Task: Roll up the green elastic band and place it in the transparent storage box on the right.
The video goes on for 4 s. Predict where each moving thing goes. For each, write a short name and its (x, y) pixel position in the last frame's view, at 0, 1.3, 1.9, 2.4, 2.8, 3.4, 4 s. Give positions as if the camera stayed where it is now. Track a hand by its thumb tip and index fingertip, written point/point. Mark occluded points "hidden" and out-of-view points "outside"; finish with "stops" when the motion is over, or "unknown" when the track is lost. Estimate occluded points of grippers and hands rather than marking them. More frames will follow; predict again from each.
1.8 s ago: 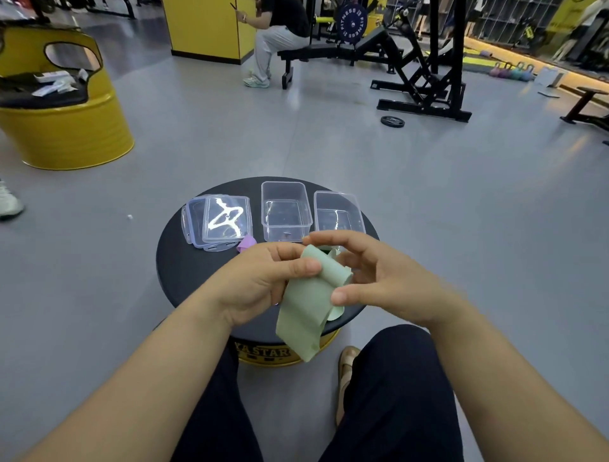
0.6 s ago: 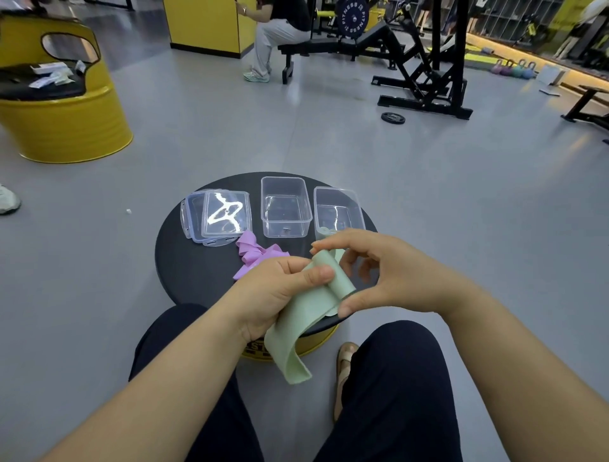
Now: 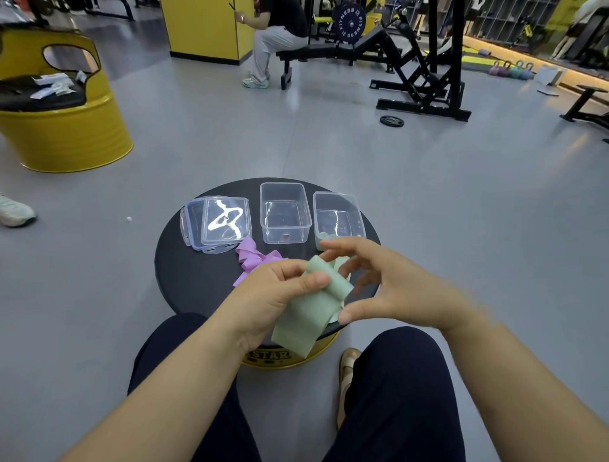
green elastic band: (314, 301) (327, 290) (324, 286) (325, 287) (314, 286) (313, 318) (315, 319)
left hand: (331, 280)/(334, 281) (322, 279)/(327, 243) (316, 261)/(321, 244) (313, 269)/(316, 241) (320, 264)/(320, 253) (328, 294)/(344, 292) (328, 305)/(345, 302)
right hand: (331, 321)/(314, 249) (338, 262)/(329, 238) (332, 263)/(330, 245) (337, 262)/(330, 247) (323, 276)/(329, 253) (331, 334)/(297, 268) (327, 339)/(304, 278)

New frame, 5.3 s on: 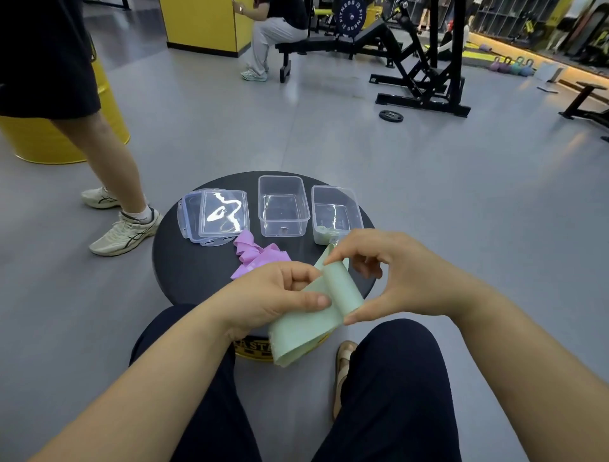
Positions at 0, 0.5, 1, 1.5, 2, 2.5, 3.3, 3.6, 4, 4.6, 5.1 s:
green elastic band: (324, 312) (325, 312) (320, 322) (323, 317) (316, 291) (327, 281) (330, 281) (321, 271) (313, 297) (327, 290) (326, 299)
left hand: (335, 308)/(338, 295) (343, 298)/(347, 297) (344, 306)/(344, 304) (338, 303)/(343, 305) (326, 271)/(330, 265) (330, 273)/(326, 245) (325, 279)/(325, 245) (325, 267)/(317, 252) (323, 290)/(335, 283) (329, 305)/(328, 298) (319, 303)/(337, 294)
right hand: (341, 318)/(322, 265) (338, 328)/(314, 277) (337, 338)/(312, 288) (339, 337)/(319, 283) (335, 272)/(329, 239) (336, 260)/(327, 243) (334, 264)/(327, 247) (321, 275)/(328, 252) (321, 324)/(300, 247) (332, 319)/(315, 250) (330, 328)/(314, 270)

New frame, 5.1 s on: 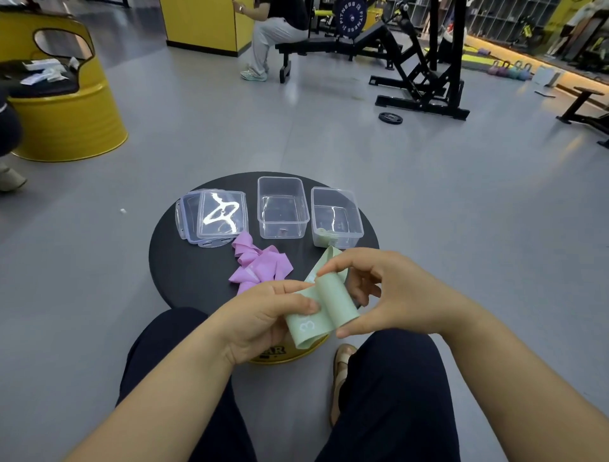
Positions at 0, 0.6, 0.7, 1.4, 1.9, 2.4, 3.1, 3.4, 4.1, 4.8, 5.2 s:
green elastic band: (327, 307) (324, 307) (327, 311) (316, 269) (323, 279) (324, 276) (319, 276) (320, 277) (321, 238) (358, 218) (353, 222)
left hand: (320, 310)/(339, 301) (329, 292)/(339, 300) (331, 296)/(343, 302) (312, 267)/(320, 256) (315, 271)/(320, 267) (319, 288)/(320, 263) (320, 292)/(317, 267) (322, 293)/(317, 267) (323, 248)/(325, 234) (338, 229)/(342, 232) (335, 235)/(336, 238)
right hand: (332, 336)/(315, 277) (324, 335)/(309, 280) (329, 337)/(314, 286) (328, 260)/(319, 259) (330, 272)/(321, 258) (332, 267)/(326, 267) (323, 280)/(323, 261) (323, 279)/(323, 264) (323, 240)/(325, 226) (359, 218)/(364, 211) (353, 220)/(357, 214)

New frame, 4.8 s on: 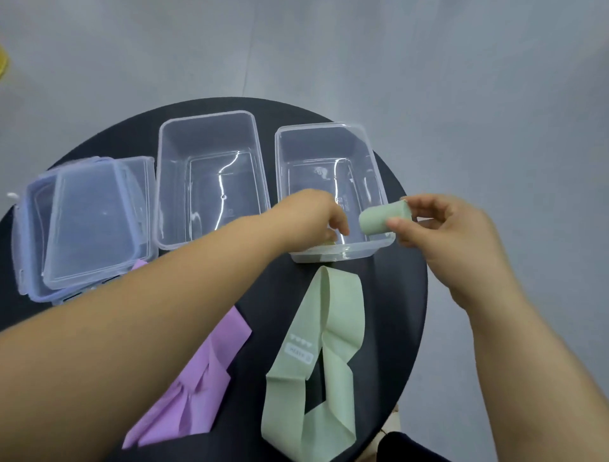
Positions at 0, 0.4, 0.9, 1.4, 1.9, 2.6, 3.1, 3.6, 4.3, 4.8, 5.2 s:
green elastic band: (383, 218) (368, 218) (362, 223) (355, 222) (340, 230) (328, 241) stops
left hand: (335, 230)/(346, 231) (332, 238)/(335, 242) (324, 223)/(345, 233) (338, 237)/(338, 236) (321, 222)/(325, 224) (322, 216)/(326, 215) (321, 220)/(320, 220) (325, 222)/(324, 218) (304, 225)/(299, 234) (306, 237)/(313, 228) (309, 232)/(314, 226)
right hand: (386, 216)/(399, 198) (369, 215)/(378, 198) (362, 223)/(366, 203) (356, 222)/(359, 201) (340, 233)/(338, 209) (334, 243)/(320, 226) (327, 237)/(313, 231) (326, 246)/(322, 231) (328, 250)/(328, 236) stops

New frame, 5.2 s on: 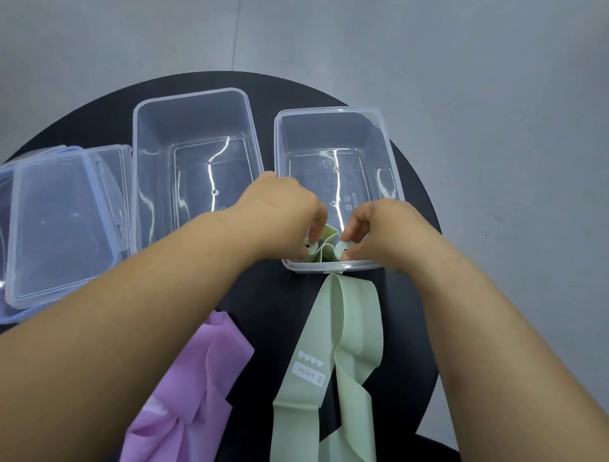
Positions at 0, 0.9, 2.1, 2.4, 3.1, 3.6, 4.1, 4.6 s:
green elastic band with heavy label: (330, 369) (330, 369) (330, 369) (328, 369) (322, 375) outside hidden hidden
left hand: (318, 236)/(323, 228) (316, 233)/(325, 227) (321, 260)/(320, 257) (313, 410)/(302, 362) (177, 450)/outside unknown
right hand: (338, 254)/(342, 240) (348, 245)/(342, 242) (325, 256)/(327, 258) (366, 365)/(396, 368) (414, 385)/(395, 379) outside outside unknown

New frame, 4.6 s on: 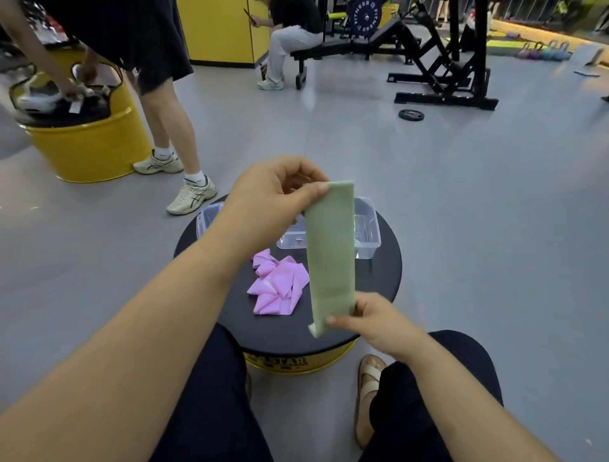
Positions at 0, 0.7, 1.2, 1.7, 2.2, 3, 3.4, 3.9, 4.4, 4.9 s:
green elastic band with heavy label: (331, 255) (320, 280) (349, 288) (356, 287) (350, 297) (338, 297) (342, 285) (339, 295) (338, 288) (327, 282)
left hand: (329, 186)/(328, 186) (331, 234)/(348, 229) (352, 227)/(358, 223) (348, 231)/(357, 228) (339, 245)/(360, 243) (352, 244)/(352, 233) (355, 235)/(355, 228) (349, 238)/(351, 229) (337, 238)/(346, 227) (338, 239)/(337, 229)
right hand: (326, 316)/(315, 306) (327, 246)/(337, 232) (358, 228)/(353, 228) (368, 234)/(356, 233) (369, 244)/(362, 241) (357, 245)/(351, 235) (355, 235)/(342, 232) (357, 234)/(344, 231) (346, 235)/(338, 227) (341, 242)/(339, 228)

